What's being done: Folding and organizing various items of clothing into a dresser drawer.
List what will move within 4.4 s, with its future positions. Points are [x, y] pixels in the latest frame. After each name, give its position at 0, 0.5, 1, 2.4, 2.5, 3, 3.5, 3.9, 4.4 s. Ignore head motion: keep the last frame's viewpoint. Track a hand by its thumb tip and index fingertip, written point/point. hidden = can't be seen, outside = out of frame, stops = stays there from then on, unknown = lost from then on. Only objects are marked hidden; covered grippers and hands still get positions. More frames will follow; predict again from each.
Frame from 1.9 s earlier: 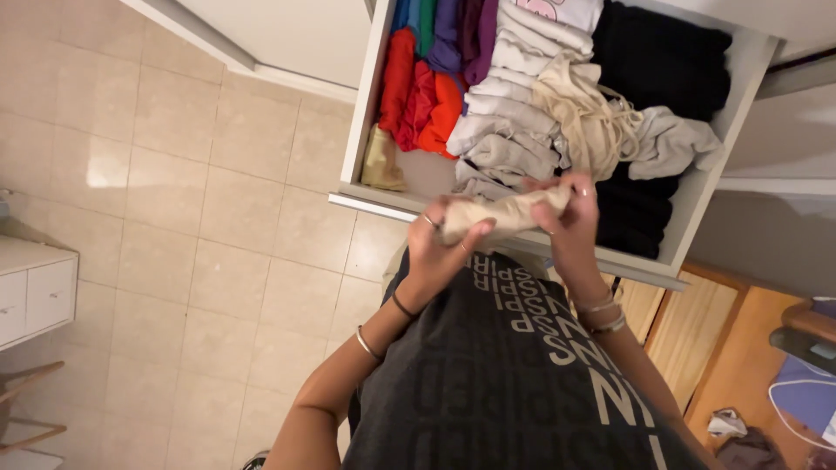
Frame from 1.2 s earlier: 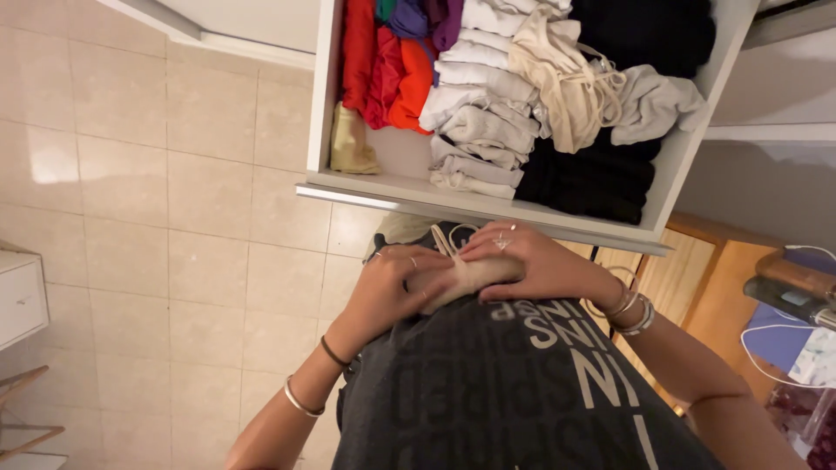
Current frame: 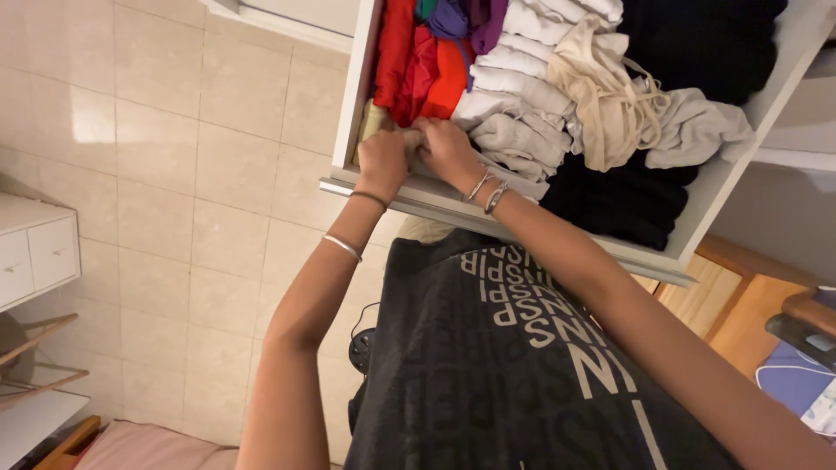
beige rolled top: [410, 140] [398, 132] [393, 133] [399, 132] [398, 133] [395, 133] [397, 136] [390, 136] [409, 126]
left hand: [398, 155]/[397, 152] [403, 167]/[396, 162] [394, 158]/[392, 157] [401, 167]/[384, 171] [400, 167]/[383, 171] [392, 138]/[386, 141] [396, 155]/[384, 151] [393, 174]/[387, 172] [406, 163]/[397, 159]
right hand: [416, 150]/[411, 132] [400, 127]/[396, 115] [401, 124]/[398, 109] [398, 111]/[378, 114] [396, 109]/[378, 111] [393, 121]/[383, 111] [405, 139]/[389, 117] [378, 119]/[375, 115] [467, 127]/[453, 108]

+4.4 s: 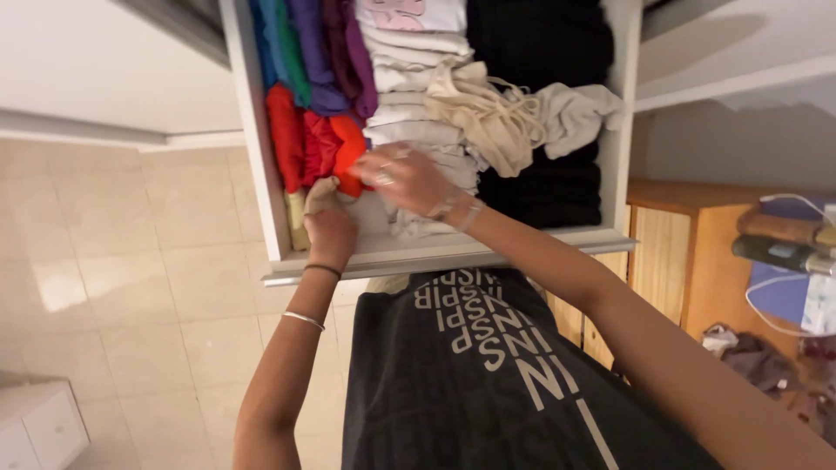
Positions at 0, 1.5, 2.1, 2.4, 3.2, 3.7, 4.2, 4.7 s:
beige rolled top: [323, 197] [325, 209] [320, 249] stops
cream strappy top: [483, 115] [519, 183] [498, 247] [522, 277] [554, 172] [495, 151] [494, 154] [499, 168]
left hand: [349, 221]/[341, 221] [343, 215]/[337, 195] [415, 243]/[409, 218] [492, 293]/[492, 272] [326, 34]/[333, 13] [463, 222]/[471, 212] [435, 244]/[437, 228] [353, 161]/[381, 160]
right hand: [376, 179]/[355, 168] [565, 214]/[565, 205] [539, 260]/[537, 249] [571, 268]/[563, 253] [658, 140]/[665, 120] [511, 196]/[513, 176] [526, 201]/[527, 191] [630, 195]/[633, 178]

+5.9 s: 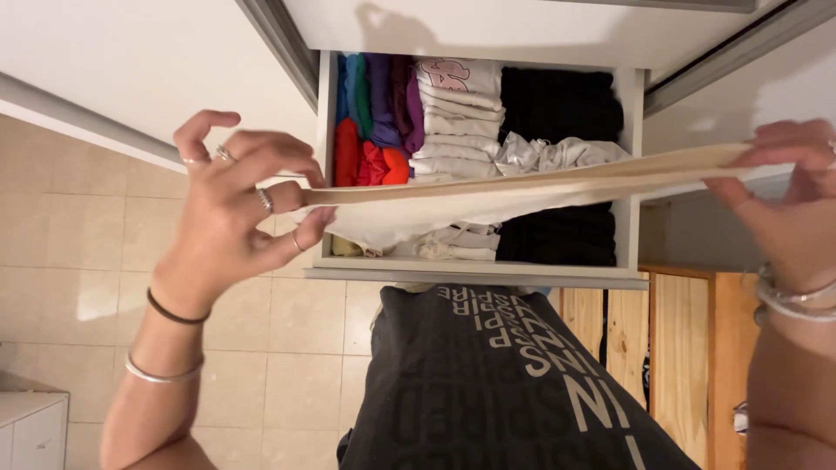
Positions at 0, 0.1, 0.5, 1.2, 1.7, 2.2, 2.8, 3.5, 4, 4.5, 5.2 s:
cream strappy top: [503, 198] [503, 198] [480, 355] [451, 198] [489, 218] [482, 212] [481, 208] [465, 213] [472, 234] [500, 258] [490, 241]
left hand: [335, 219]/[308, 222] [331, 214]/[308, 220] [239, 382]/[178, 367] [406, 182]/[444, 173] [441, 257]/[448, 249] [429, 229]/[418, 229] [403, 203]/[455, 194] [425, 202]/[438, 220] [431, 247]/[419, 243] [451, 255]/[439, 256] [444, 239]/[426, 238]
right hand: [705, 177]/[739, 174] [700, 185]/[743, 186] [718, 249]/[724, 236] [510, 157]/[506, 170] [490, 195]/[507, 183] [505, 196]/[522, 186] [511, 193]/[525, 190] [505, 209]/[492, 200] [531, 241]/[542, 239] [552, 280]/[560, 275] [543, 257]/[547, 254]

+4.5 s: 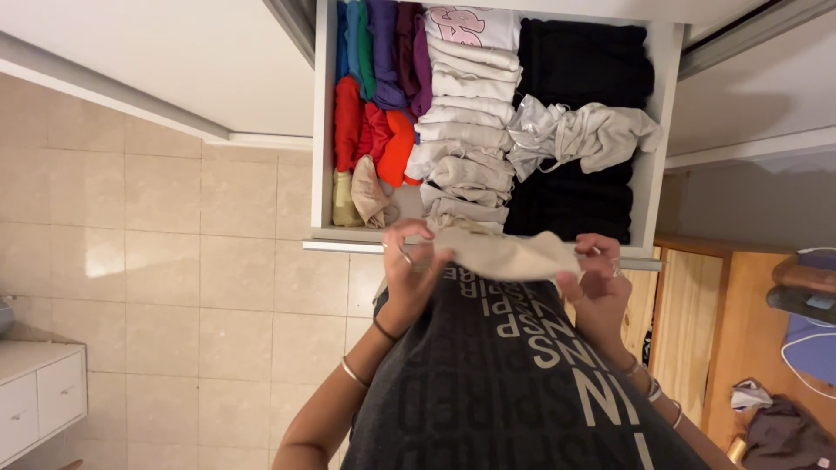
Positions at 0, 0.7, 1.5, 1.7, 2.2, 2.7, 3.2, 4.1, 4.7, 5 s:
cream strappy top: [504, 255] [495, 232] [495, 224] [488, 293] [476, 293] [506, 283] [429, 165] [393, 167] [391, 197] [391, 195]
left hand: [452, 251]/[440, 252] [446, 231]/[427, 228] [436, 205]/[439, 204] [441, 268]/[446, 262] [439, 303]/[422, 269] [492, 305]/[497, 277] [425, 171]/[423, 158] [389, 183]/[394, 172] [378, 174]/[377, 174] [381, 174]/[380, 176]
right hand: [557, 279]/[566, 273] [549, 251]/[554, 247] [578, 241]/[586, 239] [554, 303]/[553, 279] [520, 296]/[522, 261] [509, 303]/[501, 287] [459, 228]/[446, 228] [396, 189]/[398, 186] [398, 216]/[406, 211] [396, 212]/[403, 198]

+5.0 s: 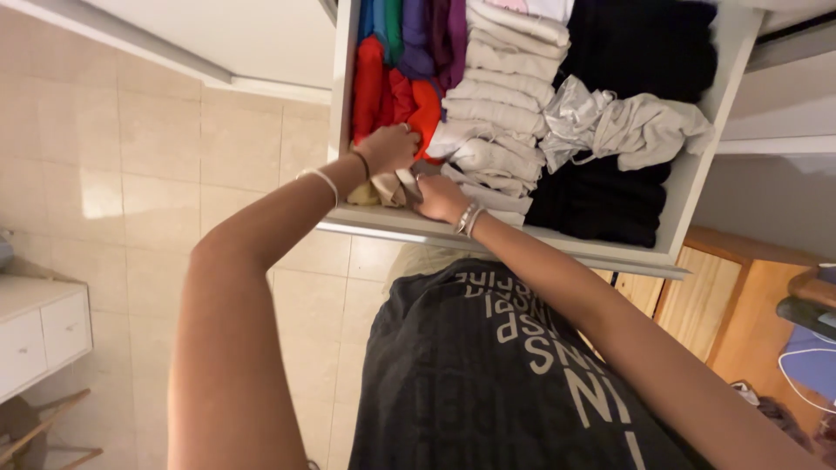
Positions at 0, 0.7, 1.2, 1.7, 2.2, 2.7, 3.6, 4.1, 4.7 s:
cream strappy top: [409, 184] [397, 152] [415, 187] [411, 207] stops
shiny silver camisole: [572, 121] [572, 121] [572, 121] [561, 115] [592, 152] [581, 111] [309, 95] [453, 251] [513, 163]
left hand: [399, 158]/[399, 160] [418, 202]/[406, 197] [430, 117]/[425, 103] [492, 134]/[498, 104] [615, 129]/[609, 128] [504, 97]/[474, 81] [492, 232]/[444, 224] [455, 319]/[410, 310] [346, 263]/[328, 266]
right hand: [413, 202]/[422, 185] [412, 156]/[414, 151] [414, 160]/[414, 148] [538, 146]/[546, 120] [652, 141]/[653, 130] [709, 168]/[738, 160] [477, 247]/[491, 199] [522, 320]/[529, 300] [720, 261]/[728, 245]

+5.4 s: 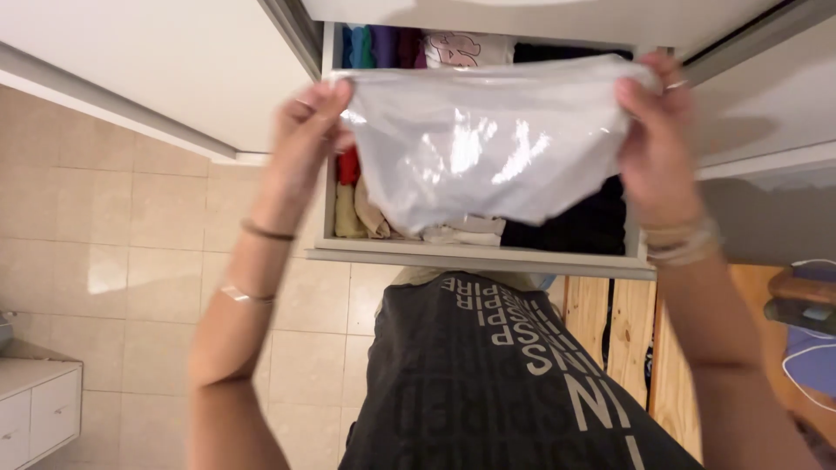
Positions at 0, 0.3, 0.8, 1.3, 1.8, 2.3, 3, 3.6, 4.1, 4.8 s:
shiny silver camisole: [481, 144] [486, 135] [462, 172] [453, 164] [449, 174] [458, 185] [482, 236] [485, 291] [492, 284] [503, 293]
left hand: [348, 90]/[349, 94] [464, 154]/[465, 154] [445, 161]/[446, 151] [402, 148]/[402, 140] [396, 148]/[401, 140] [410, 151]/[428, 150] [454, 256]/[442, 251] [460, 303]/[446, 265] [449, 304]/[454, 290] [470, 305]/[481, 290]
right hand: [622, 100]/[649, 66] [512, 140]/[536, 134] [502, 184]/[495, 152] [502, 147]/[516, 135] [500, 176]/[516, 172] [503, 177]/[497, 181] [522, 258]/[519, 262] [529, 317]/[534, 292] [540, 303]/[530, 300] [534, 291]/[515, 278]

